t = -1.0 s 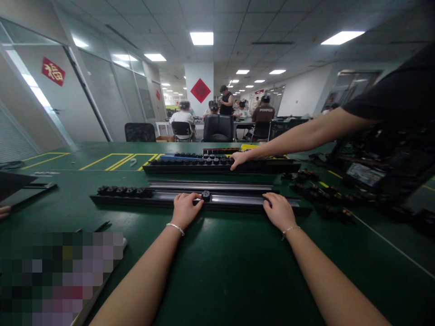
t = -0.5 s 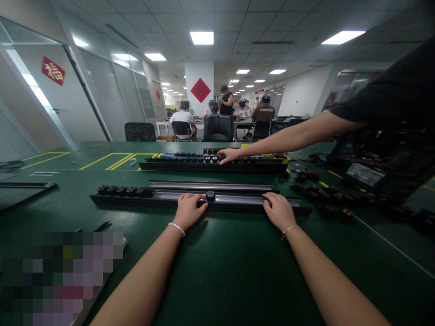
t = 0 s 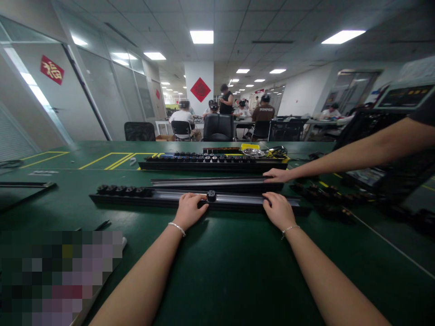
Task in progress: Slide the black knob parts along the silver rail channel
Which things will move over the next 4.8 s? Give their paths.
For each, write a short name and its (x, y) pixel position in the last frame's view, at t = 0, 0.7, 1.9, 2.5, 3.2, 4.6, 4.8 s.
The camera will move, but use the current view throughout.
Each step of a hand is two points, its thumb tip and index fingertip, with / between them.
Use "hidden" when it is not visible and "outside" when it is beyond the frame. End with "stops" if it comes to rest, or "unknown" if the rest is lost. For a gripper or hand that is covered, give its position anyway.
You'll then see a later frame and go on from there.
black knob part: (211, 195) (216, 196) (223, 196) (226, 196) (226, 197) (234, 197) (237, 196)
left hand: (207, 205)/(206, 199) (212, 209)/(212, 198) (218, 215)/(220, 200) (221, 217)/(223, 201) stops
right hand: (266, 200)/(262, 196) (266, 200)/(262, 195) (257, 201)/(253, 195) (240, 201)/(238, 195) (236, 201)/(235, 196) stops

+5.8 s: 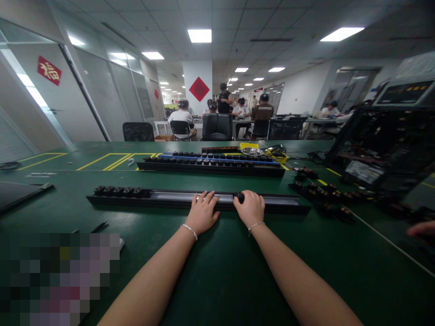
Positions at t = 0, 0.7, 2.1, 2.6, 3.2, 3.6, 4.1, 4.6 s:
black knob part: (240, 197) (245, 196) (255, 196) (261, 196) (265, 197) (267, 196) (270, 196) (276, 197)
left hand: (218, 213)/(219, 199) (215, 210)/(216, 201) (211, 207)/(213, 201) (211, 206)/(213, 201) unknown
right hand: (237, 197)/(240, 195) (242, 197)/(244, 196) (253, 198)/(255, 196) (259, 198)/(261, 197) (262, 198)/(264, 196) (264, 198)/(267, 196) (267, 198)/(270, 196) (272, 198)/(276, 196)

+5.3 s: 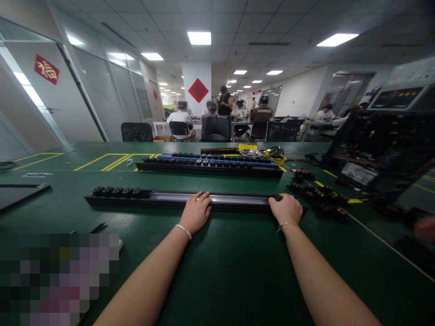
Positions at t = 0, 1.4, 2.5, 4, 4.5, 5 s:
black knob part: (278, 197) (285, 199) (292, 200) (308, 202) (315, 204) (318, 207)
right hand: (273, 199)/(278, 197) (281, 200)/(284, 198) (286, 201)/(292, 199) (299, 202)/(306, 202) (305, 202)/(311, 202) (310, 208)/(317, 207)

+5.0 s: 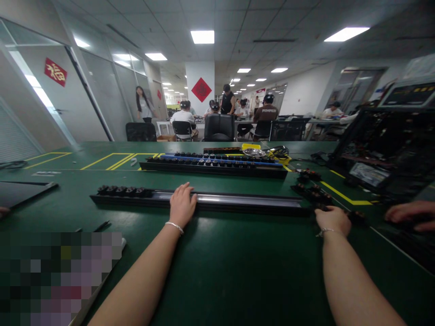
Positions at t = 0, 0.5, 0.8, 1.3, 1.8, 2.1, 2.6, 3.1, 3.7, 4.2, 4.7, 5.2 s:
black knob part: (148, 192) (148, 190) (148, 191) (149, 193) (148, 193) (148, 193) (148, 193) (154, 193) (160, 192) (165, 192) (168, 193) (168, 192)
left hand: (194, 195)/(193, 190) (157, 192)/(152, 189) (154, 192)/(149, 190) (154, 195)/(149, 192) (155, 194)/(154, 192) (154, 193)/(153, 193) (153, 192)/(148, 191) (159, 193)/(152, 191) (164, 193)/(155, 190) (169, 194)/(162, 189) stops
right hand: (316, 210)/(324, 209) (319, 204)/(326, 202) (289, 199)/(287, 201) (288, 200)/(285, 203) stops

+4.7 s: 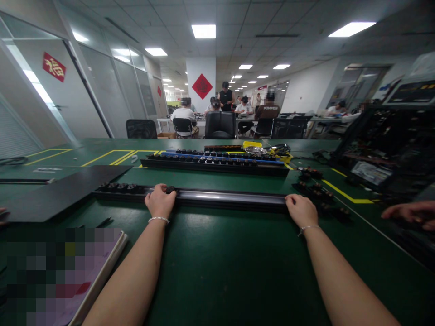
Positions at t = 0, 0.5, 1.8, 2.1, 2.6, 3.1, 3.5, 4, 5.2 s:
black knob part: (170, 190) (170, 190) (178, 191) (180, 190) (182, 190) (184, 191) (186, 191) (188, 191) (195, 192)
left hand: (173, 191)/(166, 187) (174, 191)/(167, 187) (182, 192)/(176, 188) (184, 192)/(178, 187) (186, 192)/(180, 187) (188, 192)/(182, 186) (190, 193)/(185, 188) (193, 193)/(187, 193) (195, 193)/(192, 195)

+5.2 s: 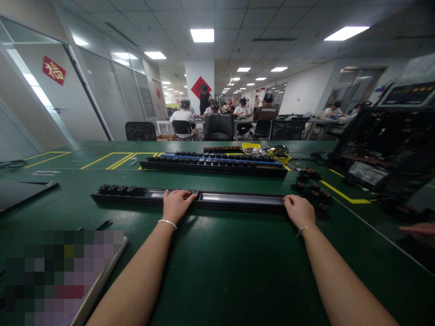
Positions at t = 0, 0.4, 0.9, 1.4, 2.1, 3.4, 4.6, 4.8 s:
black knob part: (194, 194) (198, 193) (201, 194) (204, 194) (207, 195) (213, 195) (219, 196) (219, 195)
left hand: (195, 195)/(191, 196) (196, 196)/(194, 197) (198, 198)/(196, 197) (200, 200)/(199, 198) (202, 205)/(203, 197) (208, 208)/(210, 198) (213, 211)/(215, 199) (213, 212)/(214, 199)
right hand: (287, 199)/(283, 201) (287, 199)/(283, 201) (287, 199)/(283, 201) (288, 199)/(283, 201) (288, 199)/(283, 201) (287, 199)/(282, 201) (255, 201)/(251, 202) (242, 203)/(239, 202)

